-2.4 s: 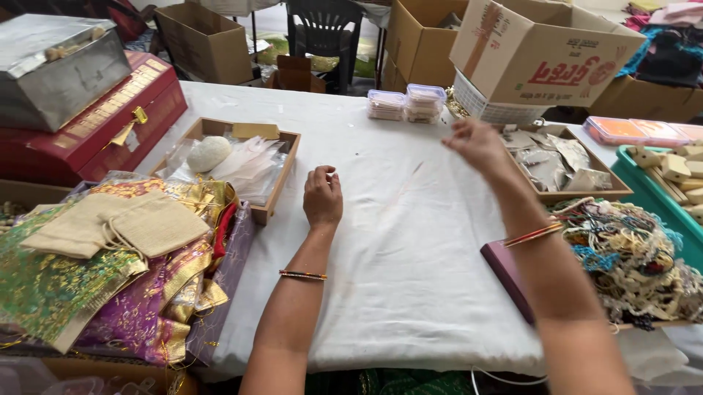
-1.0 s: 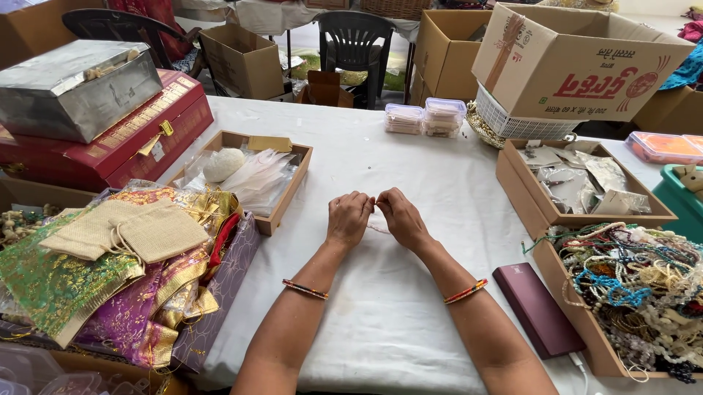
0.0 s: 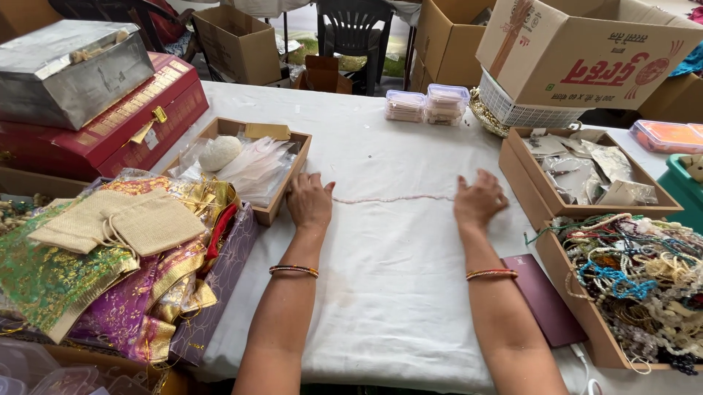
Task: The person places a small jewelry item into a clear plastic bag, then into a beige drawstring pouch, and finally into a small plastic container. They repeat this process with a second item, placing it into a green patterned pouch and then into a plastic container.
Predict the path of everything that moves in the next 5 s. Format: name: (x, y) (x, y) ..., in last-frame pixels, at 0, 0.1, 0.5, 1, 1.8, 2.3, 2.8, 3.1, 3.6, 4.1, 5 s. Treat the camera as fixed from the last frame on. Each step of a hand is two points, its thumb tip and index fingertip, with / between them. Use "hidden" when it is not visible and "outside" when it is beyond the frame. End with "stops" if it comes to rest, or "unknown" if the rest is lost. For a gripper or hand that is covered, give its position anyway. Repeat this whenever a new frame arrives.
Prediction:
thin pink beaded string: (393, 199) (388, 201) (395, 194) (434, 197) (406, 179) (426, 201) (441, 201) (389, 194) (398, 197) (412, 207) (376, 192)
left hand: (334, 184)/(320, 179) (348, 188)/(332, 171) (367, 203)/(348, 179) (356, 197)/(352, 198) (334, 180)/(332, 181) (367, 194)/(367, 192) (362, 188)/(357, 190) (342, 174)/(338, 179) (378, 188)/(383, 197) (358, 176)/(364, 167) (365, 188)/(377, 191)
right hand: (458, 176)/(477, 173) (417, 183)/(434, 167) (412, 191)/(434, 179) (398, 198)/(397, 174) (473, 172)/(477, 170) (366, 200)/(364, 181) (385, 201)/(382, 194) (386, 199)/(382, 189) (405, 181)/(399, 165) (366, 204)/(361, 199) (381, 190)/(379, 191)

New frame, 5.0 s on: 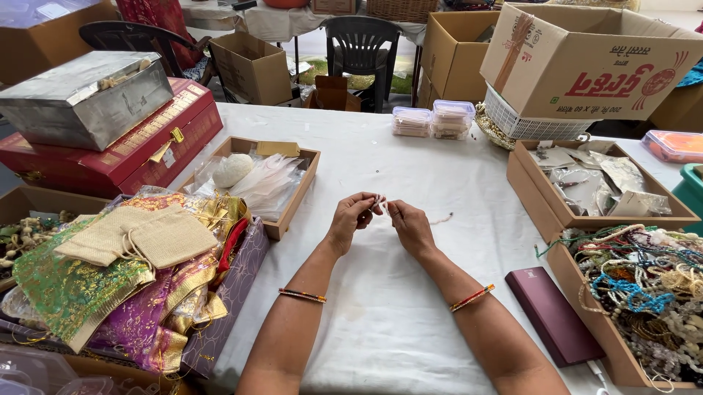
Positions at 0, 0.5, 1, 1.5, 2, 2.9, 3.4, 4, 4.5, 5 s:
thin pink beaded string: (382, 204) (398, 226) (380, 187) (388, 200) (376, 189) (385, 201) (387, 205) stops
left hand: (372, 200)/(383, 202) (390, 220)/(396, 230) (380, 178)/(386, 174) (381, 199)/(391, 204) (371, 192)/(383, 185) (379, 199)/(391, 202) (378, 201)/(388, 208) (394, 206)/(386, 208) (384, 196)/(384, 203) (390, 203)/(384, 207)
right hand: (387, 202)/(386, 203) (402, 190)/(408, 197) (388, 202)/(387, 207) (391, 202)/(395, 198) (387, 208)/(386, 208) (390, 206)/(389, 201) (388, 210)/(386, 193) (390, 207)/(390, 200) (395, 206)/(390, 198) (392, 208)/(387, 203)

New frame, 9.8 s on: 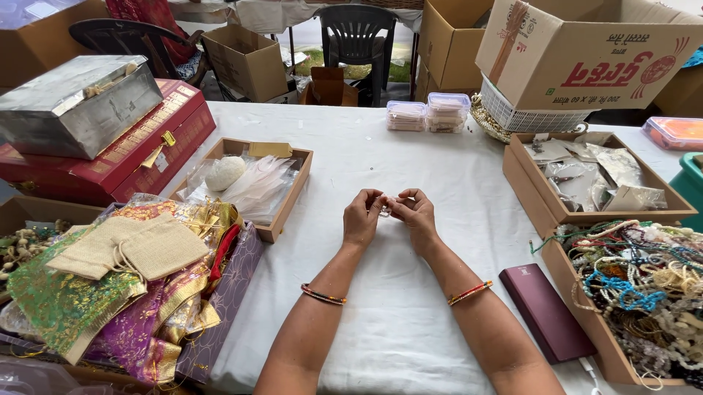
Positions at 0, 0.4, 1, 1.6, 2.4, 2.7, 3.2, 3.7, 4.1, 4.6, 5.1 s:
left hand: (384, 196)/(379, 195) (390, 197)/(385, 192) (386, 202)/(386, 193) (247, 177)/(243, 172) (294, 175)/(286, 168) (287, 185)/(283, 186) (250, 171)/(249, 174) (262, 171)/(252, 173) (257, 167)/(258, 163) (261, 181)/(263, 178) (263, 170)/(262, 169)

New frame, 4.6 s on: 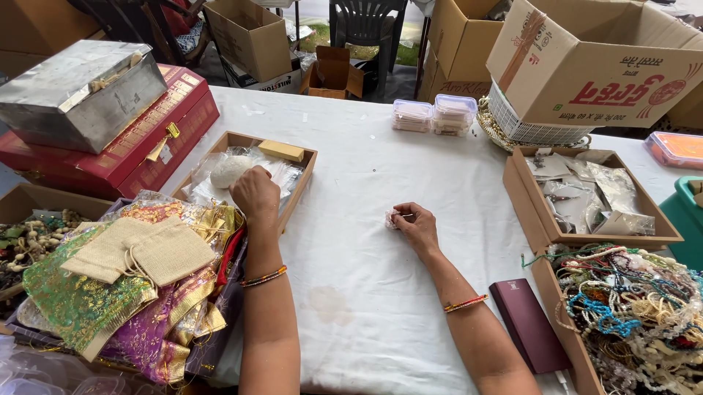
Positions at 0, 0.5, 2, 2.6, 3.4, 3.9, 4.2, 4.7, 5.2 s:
thin pink beaded string: (391, 218) (391, 220) (384, 221) (384, 219) (372, 214) (385, 223) (381, 224) (396, 233) (391, 237)
small clear plastic bag: hidden hidden (379, 200) (396, 203) (384, 204) (378, 215) (380, 216) (390, 223) (388, 230)
left hand: (264, 181)/(266, 177) (266, 169)/(265, 167) (376, 207)/(374, 209) (383, 217)/(386, 211) (374, 211)/(382, 202) (381, 210)/(388, 203) (385, 209)/(386, 207) (387, 219)/(388, 214) (379, 222)/(384, 219)
right hand: (393, 215)/(393, 209) (393, 216)/(393, 210) (388, 220)/(383, 210) (392, 215)/(393, 212) (383, 223)/(387, 212) (407, 197)/(421, 185) (412, 207)/(414, 194) (404, 215)/(401, 211) (400, 222)/(396, 218)

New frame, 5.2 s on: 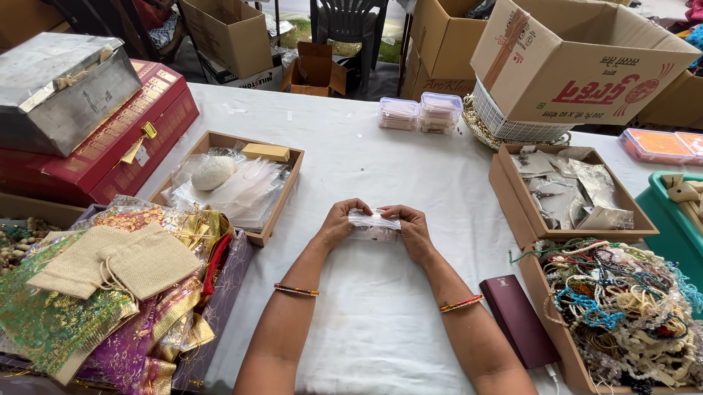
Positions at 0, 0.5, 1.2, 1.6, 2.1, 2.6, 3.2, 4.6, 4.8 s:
thin pink beaded string: (378, 232) (371, 222) (379, 223) (359, 203) (383, 211) (368, 218) (378, 212) (366, 222) (368, 221)
small clear plastic bag: (375, 225) (369, 217) (376, 217) (360, 201) (385, 211) (372, 215) (379, 208) (368, 221) (370, 219)
left hand: (365, 217)/(370, 214) (363, 225)/(370, 205) (372, 207)/(369, 203) (367, 202)/(360, 198) (373, 211)/(369, 193) (370, 200)/(370, 197) (368, 207)/(361, 199) (116, 239)/(82, 214) (132, 276)/(118, 236)
right hand: (386, 216)/(383, 213) (384, 215)/(383, 213) (379, 216)/(383, 209) (387, 202)/(385, 209) (391, 204)/(386, 200) (375, 213)/(372, 217) (384, 206)/(379, 204) (371, 210)/(368, 208) (372, 210)/(368, 208)

